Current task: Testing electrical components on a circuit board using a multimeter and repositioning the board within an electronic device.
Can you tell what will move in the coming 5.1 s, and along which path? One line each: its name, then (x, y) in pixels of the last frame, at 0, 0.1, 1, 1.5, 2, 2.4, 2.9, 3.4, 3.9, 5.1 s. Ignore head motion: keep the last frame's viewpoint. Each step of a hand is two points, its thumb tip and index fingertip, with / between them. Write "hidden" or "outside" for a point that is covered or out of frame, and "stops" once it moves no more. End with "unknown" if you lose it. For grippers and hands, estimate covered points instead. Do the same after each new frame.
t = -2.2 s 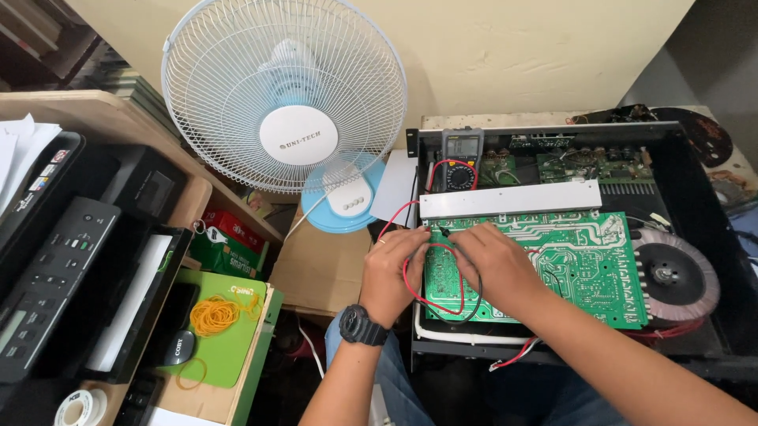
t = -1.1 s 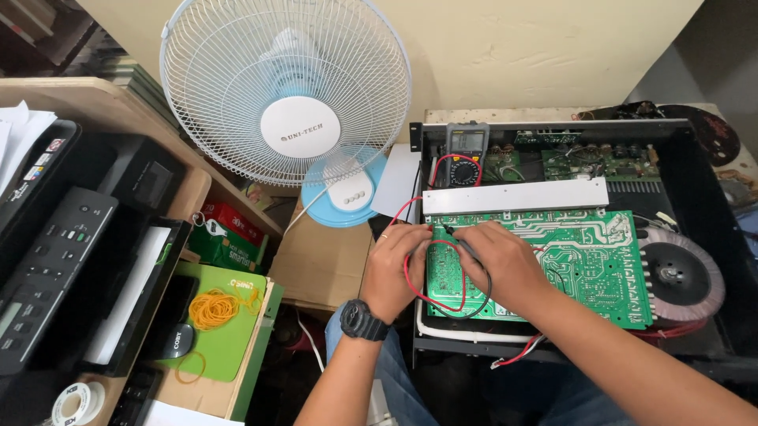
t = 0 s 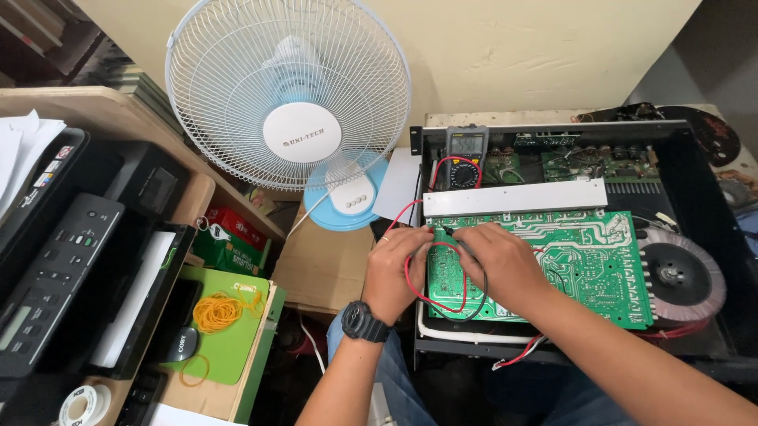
black multimeter probe: (461, 243) (461, 242) (462, 242) (462, 243) (466, 240) (474, 230) (466, 215) (467, 230) stops
right hand: (461, 246)/(455, 239) (461, 246)/(456, 237) (462, 245)/(458, 241) (461, 246)/(458, 240) (463, 243)/(454, 232) (468, 233)/(456, 222) (451, 217)/(443, 211) (450, 228)/(449, 228) (450, 228)/(449, 229) (448, 228)/(452, 235)

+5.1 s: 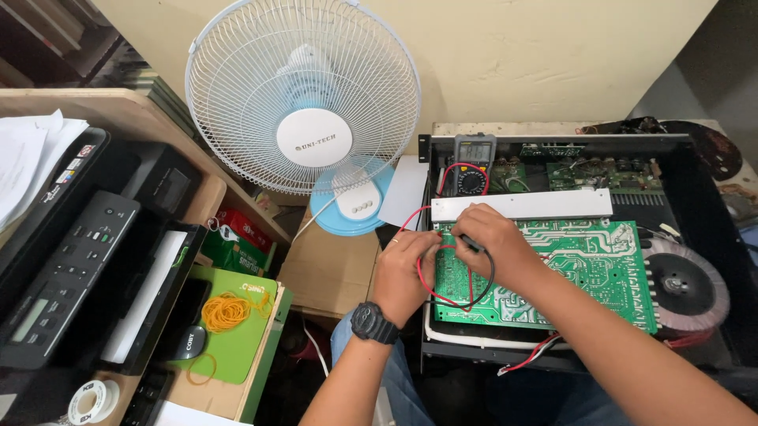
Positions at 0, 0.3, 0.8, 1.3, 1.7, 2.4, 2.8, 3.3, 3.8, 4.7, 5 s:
black multimeter probe: (469, 240) (468, 241) (470, 240) (470, 240) (483, 230) (493, 239) stops
right hand: (455, 235)/(459, 241) (454, 236)/(459, 242) (454, 236)/(456, 239) (455, 236)/(456, 239) (465, 230)/(464, 230) (477, 237)/(475, 234) (474, 236)/(473, 234) stops

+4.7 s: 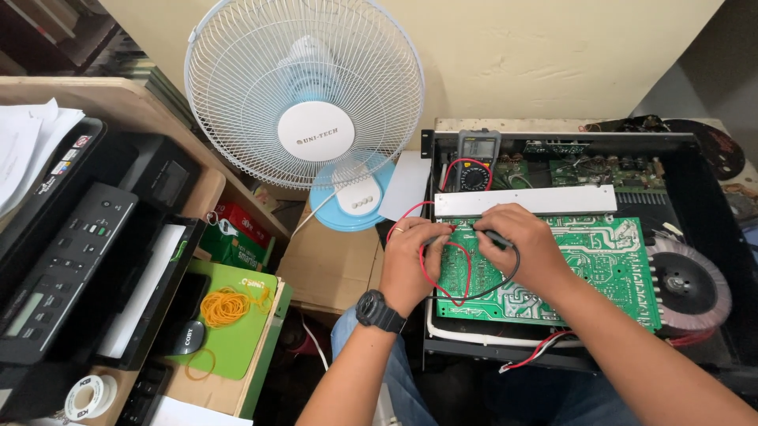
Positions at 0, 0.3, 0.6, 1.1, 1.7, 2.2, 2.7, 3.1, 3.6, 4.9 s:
right hand: (476, 232)/(476, 231) (476, 231)/(476, 230) (475, 232)/(477, 232) (477, 231)/(476, 234) (476, 231)/(477, 234) (472, 232)/(472, 231) (461, 234)/(461, 230) stops

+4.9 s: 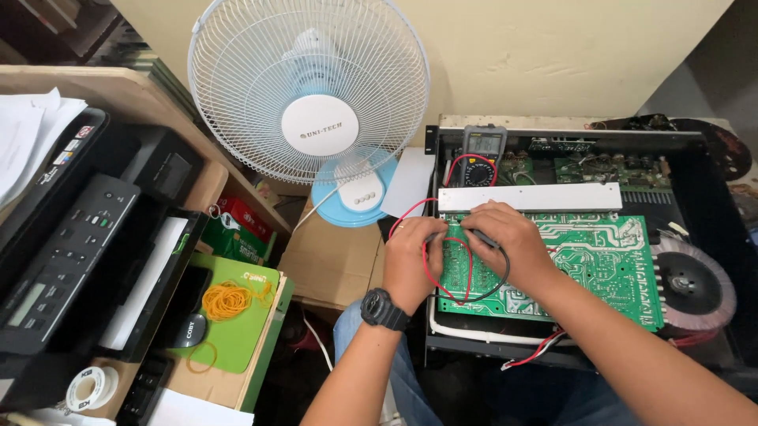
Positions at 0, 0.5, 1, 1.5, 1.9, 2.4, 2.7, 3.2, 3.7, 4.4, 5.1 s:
red multimeter probe: (434, 234) (431, 233) (433, 231) (466, 224) stops
black multimeter probe: (482, 235) (516, 230) (526, 229) (534, 233) (530, 234) (530, 234) (528, 233) stops
left hand: (441, 230)/(448, 232) (440, 229)/(446, 230) (441, 229)/(447, 227) (476, 224)/(483, 219) stops
right hand: (463, 232)/(460, 229) (495, 227)/(496, 225) (503, 225)/(502, 221) (510, 228)/(510, 224) (505, 229)/(506, 226) stops

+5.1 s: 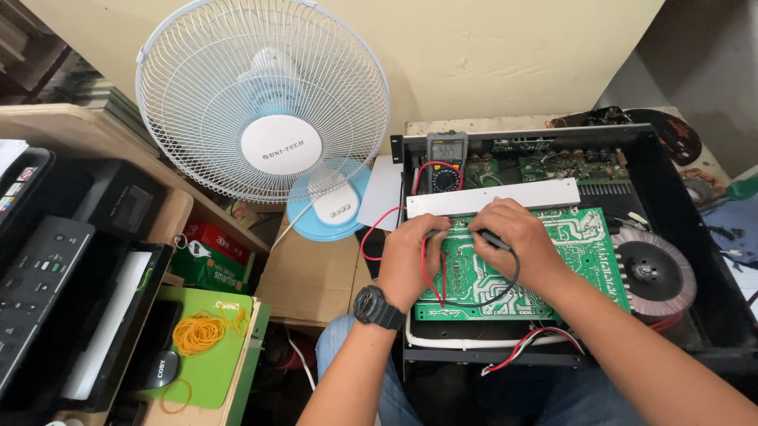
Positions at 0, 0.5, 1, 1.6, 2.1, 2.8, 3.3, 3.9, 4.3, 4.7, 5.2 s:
red multimeter probe: (434, 231) (437, 226) (433, 225) (431, 224) (430, 225) (431, 226) (436, 226) (418, 216) (435, 225) stops
black multimeter probe: (490, 237) (490, 237) (490, 237) (524, 226) (502, 232) (493, 234) (498, 229) (504, 225) (500, 229) stops
left hand: (443, 231)/(451, 227) (448, 227)/(455, 221) (444, 224)/(451, 221) (442, 224)/(449, 223) (441, 224)/(448, 223) (442, 227)/(449, 224) (446, 227)/(453, 222) (427, 212)/(433, 207) (449, 224)/(453, 220) stops
right hand: (471, 233)/(470, 232) (470, 232)/(470, 231) (469, 233)/(470, 230) (500, 221)/(497, 217) (479, 229)/(478, 226) (473, 231)/(474, 227) (476, 226)/(475, 221) (485, 221)/(483, 216) (480, 226)/(480, 222) stops

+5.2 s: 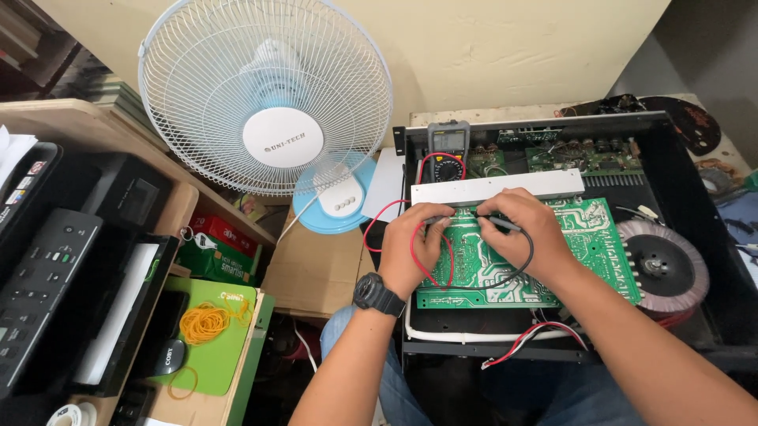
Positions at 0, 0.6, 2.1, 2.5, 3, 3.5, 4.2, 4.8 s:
red multimeter probe: (436, 219) (435, 219) (436, 220) (437, 220) (436, 220) (400, 216) (402, 227) (402, 228)
black multimeter probe: (501, 222) (498, 224) (498, 225) (499, 225) (498, 226) (495, 222) (461, 220) (457, 223)
left hand: (445, 218)/(454, 215) (445, 219)/(453, 215) (445, 219)/(454, 216) (446, 219)/(455, 216) (445, 219)/(454, 216) (409, 211)/(416, 209) (412, 225)/(419, 221) (410, 224)/(418, 223)
right hand: (480, 219)/(481, 215) (477, 222)/(478, 217) (477, 221)/(480, 217) (477, 222)/(481, 217) (478, 222)/(480, 218) (473, 219)/(473, 214) (446, 222)/(442, 215) (444, 224)/(439, 218)

